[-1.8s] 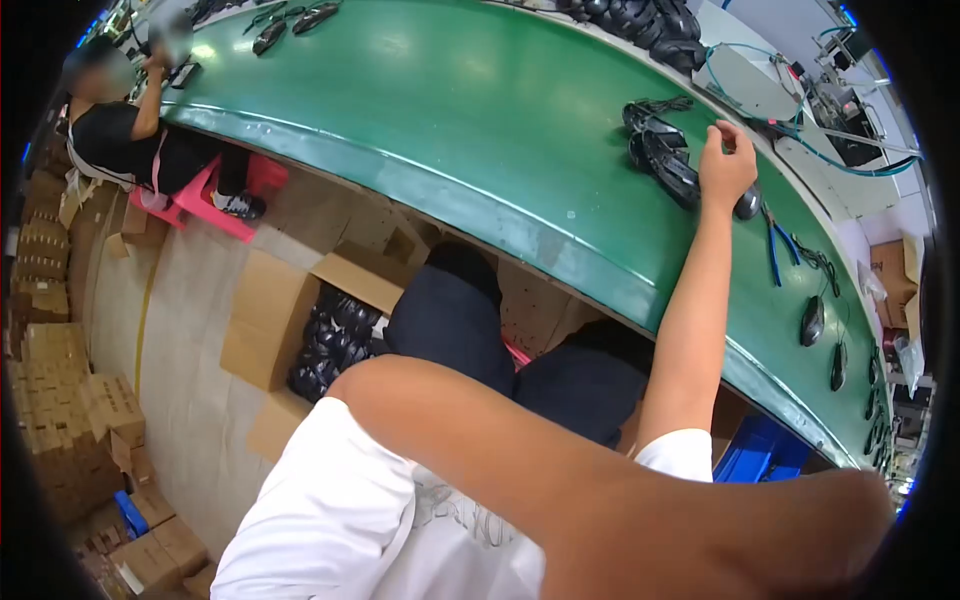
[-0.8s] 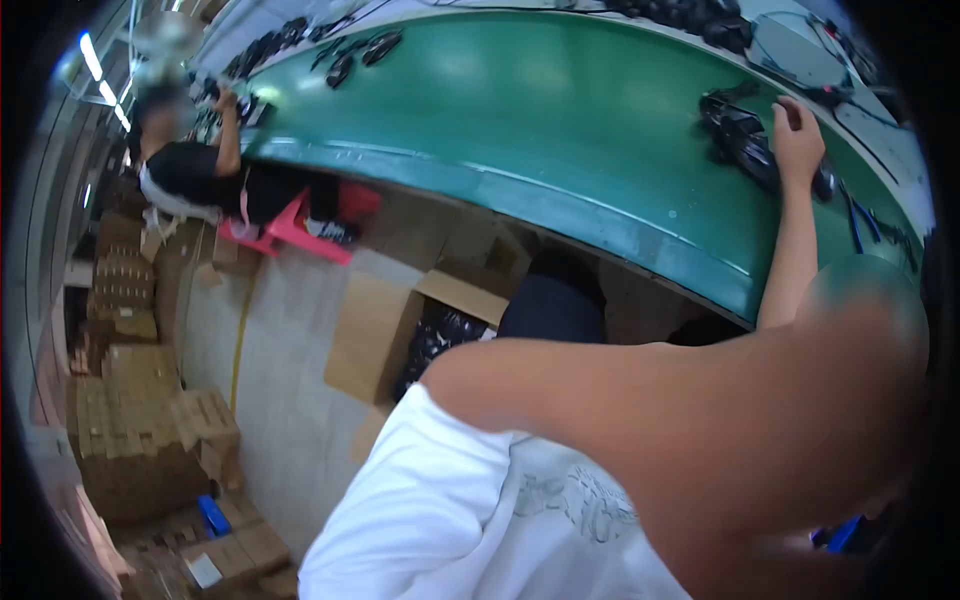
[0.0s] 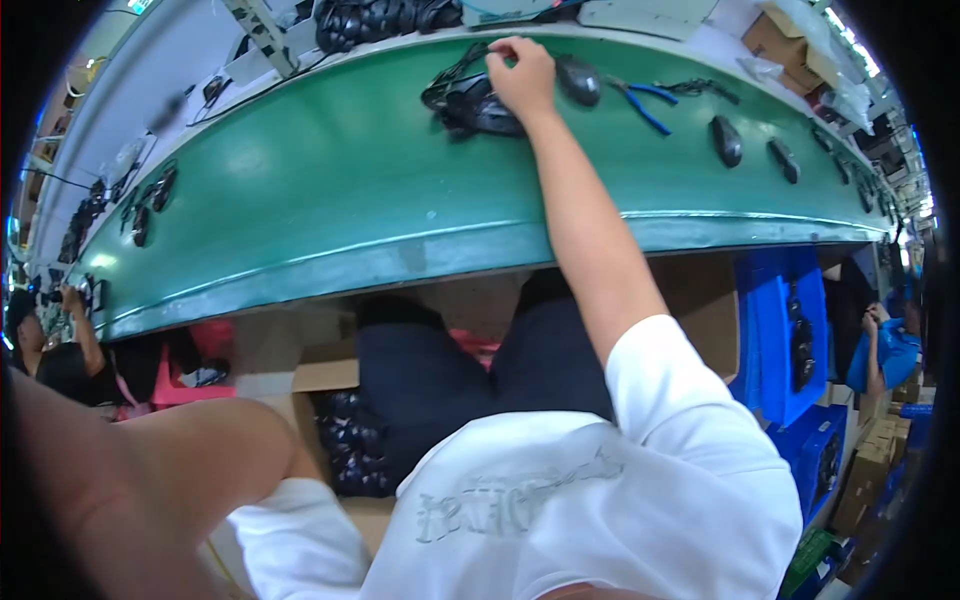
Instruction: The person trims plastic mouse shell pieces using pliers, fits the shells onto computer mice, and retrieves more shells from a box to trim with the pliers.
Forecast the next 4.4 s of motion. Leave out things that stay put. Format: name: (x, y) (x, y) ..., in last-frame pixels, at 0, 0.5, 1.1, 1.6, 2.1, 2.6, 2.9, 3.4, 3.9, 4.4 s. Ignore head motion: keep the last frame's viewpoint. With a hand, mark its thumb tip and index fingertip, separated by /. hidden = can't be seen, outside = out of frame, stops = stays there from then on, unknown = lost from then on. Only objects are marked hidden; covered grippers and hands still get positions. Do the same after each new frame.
black mouse top shell: hidden hidden hidden hidden (471, 113) (503, 91) (419, 83) (375, 114) (388, 119) (382, 126)
right hand: (492, 56)/(492, 49) (498, 58)/(498, 50) (508, 69)/(508, 60) (480, 80)/(472, 67) (475, 100)/(470, 99) (495, 56)/(485, 51) (446, 74)/(433, 53) (387, 138)/(382, 106) (394, 148)/(399, 118) (390, 140)/(394, 111)

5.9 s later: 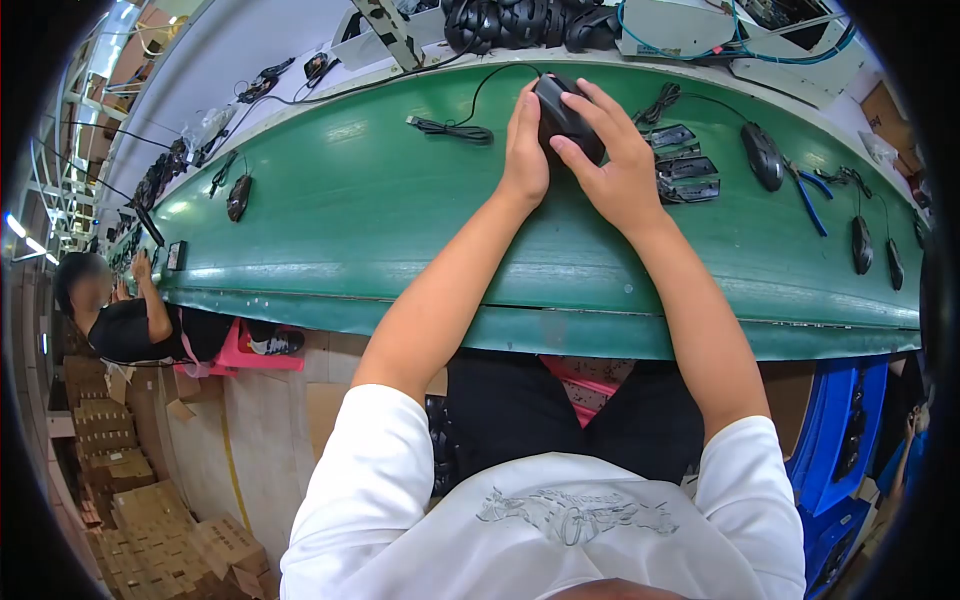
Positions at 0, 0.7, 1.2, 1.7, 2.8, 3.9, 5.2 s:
black wired mouse: (564, 123) (544, 125) (539, 129) (565, 156) (548, 134) (544, 125) (516, 135)
black mouse top shell: (569, 117) (547, 120) (543, 124) (568, 150) (550, 128) (546, 122) (516, 132)
left hand: (525, 95)/(557, 84) (504, 98)/(553, 86) (505, 97)/(554, 94) (549, 107)/(586, 123) (521, 93)/(545, 113) (510, 97)/(547, 103) (485, 93)/(519, 114)
right hand: (564, 144)/(570, 97) (549, 152)/(545, 103) (546, 156)/(541, 107) (592, 117)/(581, 104) (555, 150)/(565, 111) (540, 158)/(550, 132) (516, 174)/(549, 161)

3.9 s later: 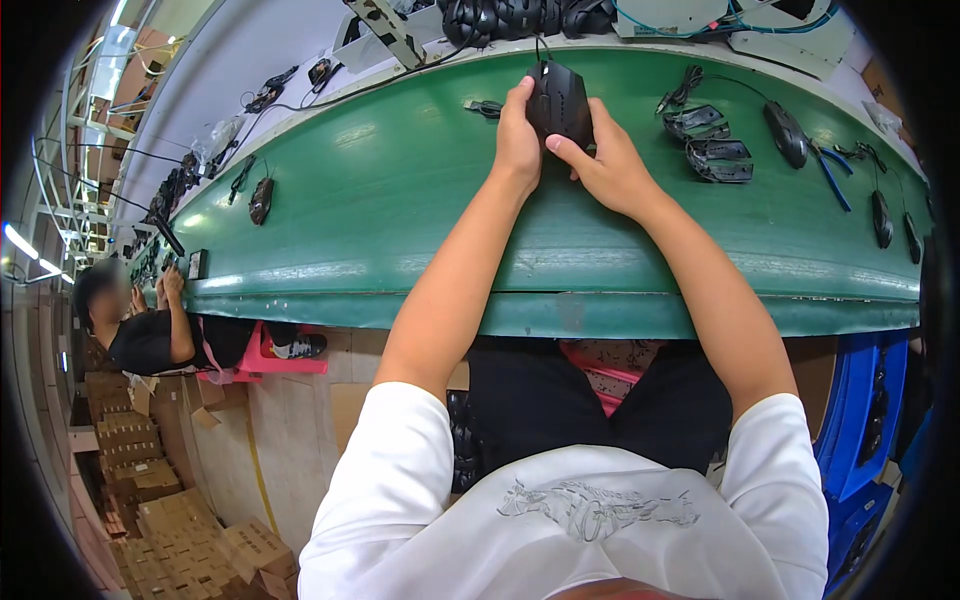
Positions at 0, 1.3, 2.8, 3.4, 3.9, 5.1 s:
black wired mouse: (558, 108) (533, 120) (615, 127) stops
black wired mouse: (261, 199) (261, 199) (261, 199) (270, 190) (384, 103) (538, 117)
black mouse top shell: (559, 105) (531, 117) hidden hidden hidden hidden
black mouse top shell: (698, 124) (698, 124) (563, 113) (517, 186) (532, 147) (543, 114)
left hand: (521, 82)/(559, 86) (496, 80)/(531, 98) (513, 83)/(514, 85) (281, 191)/(259, 202) (373, 81)/(382, 74) (499, 85)/(547, 82)
right hand: (557, 141)/(564, 115) (534, 158)/(566, 144) (566, 137)/(567, 88) (543, 216)/(521, 183) (530, 174)/(520, 146) (535, 134)/(531, 93)

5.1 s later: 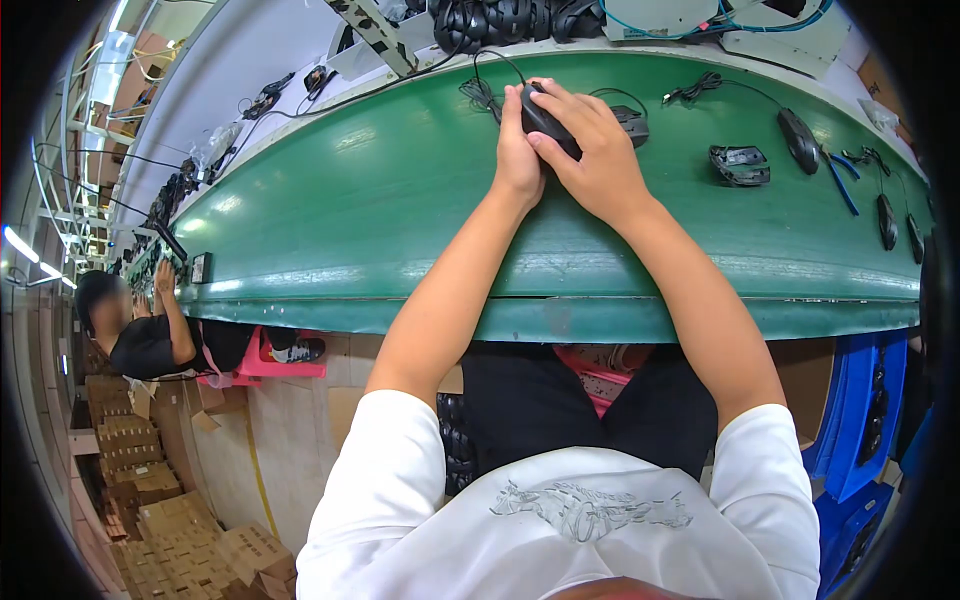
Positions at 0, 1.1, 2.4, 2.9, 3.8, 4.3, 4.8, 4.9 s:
black wired mouse: (546, 123) (534, 125) (514, 119) (507, 125) (538, 146) (499, 131) (506, 126) (509, 134)
black mouse top shell: (550, 120) (537, 121) (517, 116) (509, 121) (539, 142) (499, 128) (507, 124) (510, 133)
left hand: (505, 90)/(552, 87) (504, 94)/(543, 97) (479, 88)/(526, 94) (461, 94)/(508, 98) (510, 103)/(533, 110) (454, 101)/(493, 110) (477, 88)/(503, 96) (485, 92)/(497, 106)
right hand: (541, 140)/(537, 98) (536, 134)/(531, 95) (519, 167)/(536, 122) (513, 168)/(532, 114) (542, 129)/(548, 128) (504, 172)/(533, 162) (564, 136)/(577, 123) (618, 105)/(625, 86)

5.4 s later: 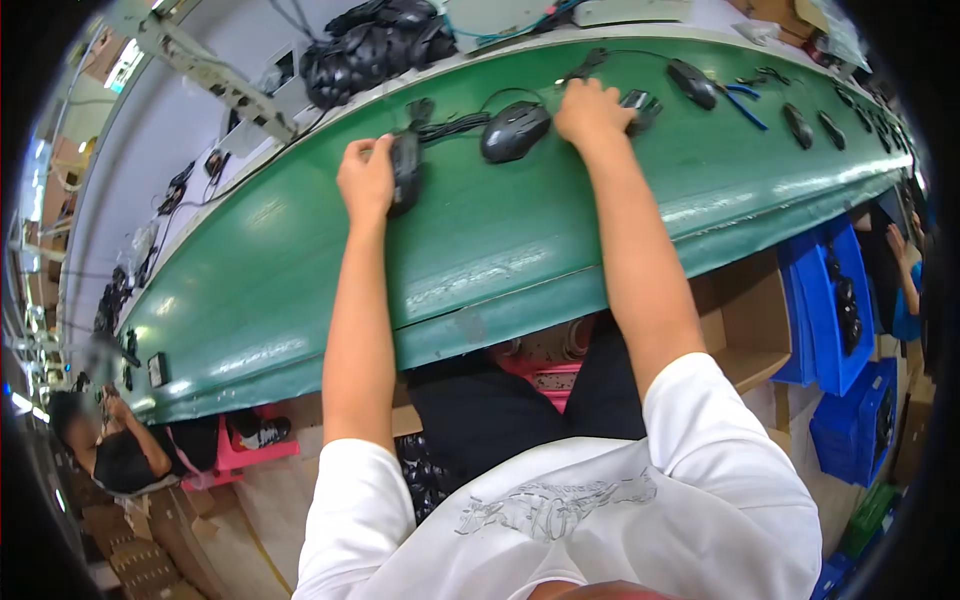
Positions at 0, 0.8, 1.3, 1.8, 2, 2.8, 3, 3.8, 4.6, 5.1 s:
black wired mouse: (402, 171) (390, 150) (379, 162) (382, 156) (382, 157) (382, 157) (383, 157) (386, 157) (397, 156) (404, 156)
black mouse top shell: (639, 109) (446, 88) (405, 173) (408, 180) (409, 177) (413, 169) (413, 170) (404, 175) (404, 165) (425, 160)
left hand: (383, 137)/(378, 150) (407, 153)/(387, 137) (389, 158)/(377, 150) (394, 155)/(379, 148) (390, 157)/(374, 149) (393, 157)/(379, 148) (394, 156)/(380, 146) (395, 175)/(381, 147) (412, 163)/(396, 143) (423, 163)/(403, 142)
right hand: (572, 107)/(580, 97) (495, 97)/(464, 86) (434, 165)/(420, 162) (431, 193)/(407, 158) (436, 190)/(409, 156) (438, 179)/(418, 150) (437, 179)/(418, 150) (431, 182)/(407, 158) (430, 171)/(420, 143) (442, 175)/(434, 143)

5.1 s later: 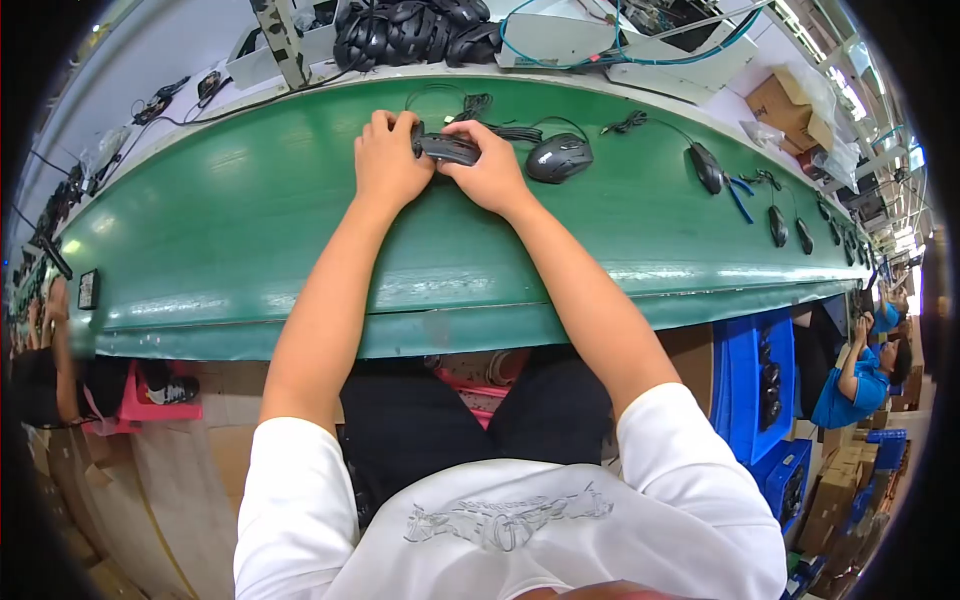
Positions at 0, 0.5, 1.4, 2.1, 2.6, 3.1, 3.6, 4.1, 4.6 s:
black wired mouse: (415, 138) (421, 136) (420, 150) (420, 150) (420, 150) (420, 150) (420, 150) (438, 145) (434, 148)
black mouse top shell: (447, 148) (444, 157) (462, 136) (472, 134) (470, 136) (474, 132) (473, 133) (453, 132) (438, 134)
left hand: (428, 152)/(416, 124) (431, 153)/(418, 126) (531, 219)/outside unknown
right hand: (447, 170)/(450, 136) (449, 173)/(449, 143) (458, 157)/(461, 126) (461, 156)/(465, 127) (464, 157)/(466, 131) (470, 155)/(468, 128) (471, 147)/(474, 125) (456, 165)/(458, 117) (728, 162)/(739, 155)

